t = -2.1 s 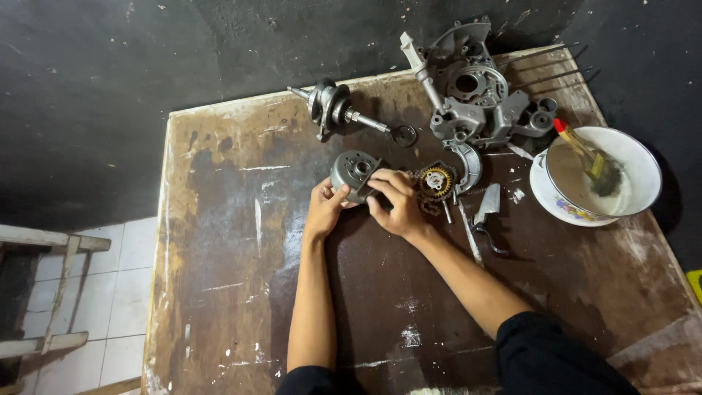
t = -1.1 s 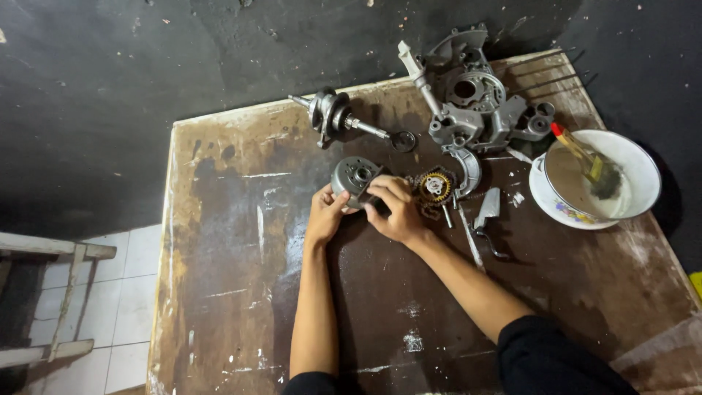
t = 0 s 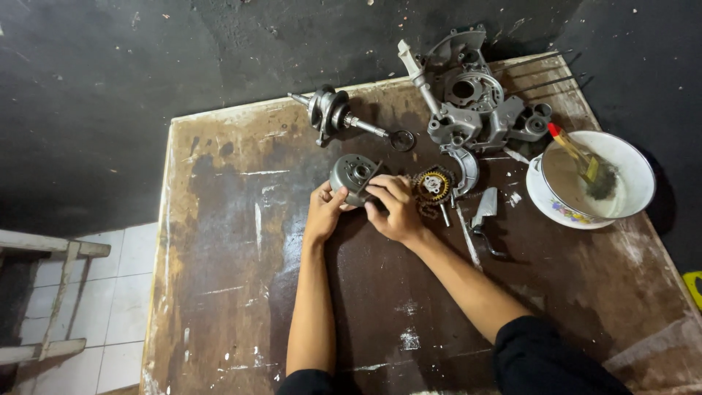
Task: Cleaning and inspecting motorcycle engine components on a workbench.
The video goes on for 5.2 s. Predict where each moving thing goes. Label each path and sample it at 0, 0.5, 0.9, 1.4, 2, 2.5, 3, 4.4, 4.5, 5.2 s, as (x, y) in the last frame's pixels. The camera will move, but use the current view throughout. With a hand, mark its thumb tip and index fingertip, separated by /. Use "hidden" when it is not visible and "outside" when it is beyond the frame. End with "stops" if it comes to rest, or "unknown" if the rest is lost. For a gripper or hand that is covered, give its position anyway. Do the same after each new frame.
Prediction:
left hand: (345, 188)/(350, 181) (352, 194)/(352, 183) (356, 196)/(354, 183) (359, 199)/(355, 184) (344, 185)/(356, 189) (344, 186)/(355, 186) (334, 185)/(350, 190) (341, 188)/(350, 184) stops
right hand: (367, 204)/(368, 189) (373, 190)/(380, 173) (376, 187)/(380, 177) (372, 201)/(373, 189) (374, 191)/(376, 177) (369, 199)/(367, 188) (368, 203)/(371, 190) (361, 206)/(365, 187) (364, 199)/(374, 174) (361, 207)/(366, 190)

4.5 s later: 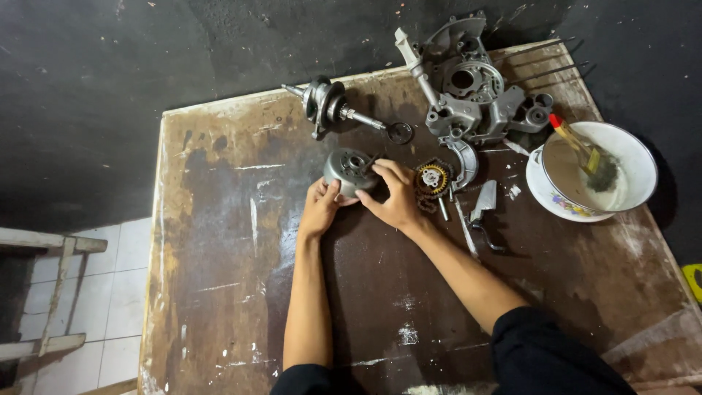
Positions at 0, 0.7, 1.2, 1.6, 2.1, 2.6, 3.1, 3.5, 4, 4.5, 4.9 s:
small dark piece of sandpaper: (370, 169) (362, 179) (366, 172) (366, 177) (370, 170) (369, 168) (366, 177) (368, 172) (364, 174) (362, 176) (361, 183)
left hand: (335, 180)/(348, 176) (338, 184)/(347, 177) (327, 176)/(345, 178) (332, 178)/(349, 177) (336, 182)/(344, 174) (348, 187)/(352, 173) (334, 184)/(342, 175) (345, 190)/(349, 182) (338, 187)/(347, 183) (338, 190)/(345, 184) (344, 189)/(351, 181)
right hand: (360, 193)/(371, 167) (358, 202)/(362, 184) (358, 195)/(368, 175) (360, 198)/(368, 179) (360, 196)/(371, 168) (360, 190)/(371, 168) (358, 205)/(368, 179) (357, 198)/(370, 168) (359, 201)/(369, 173) (359, 203)/(366, 177) (359, 206)/(363, 182)

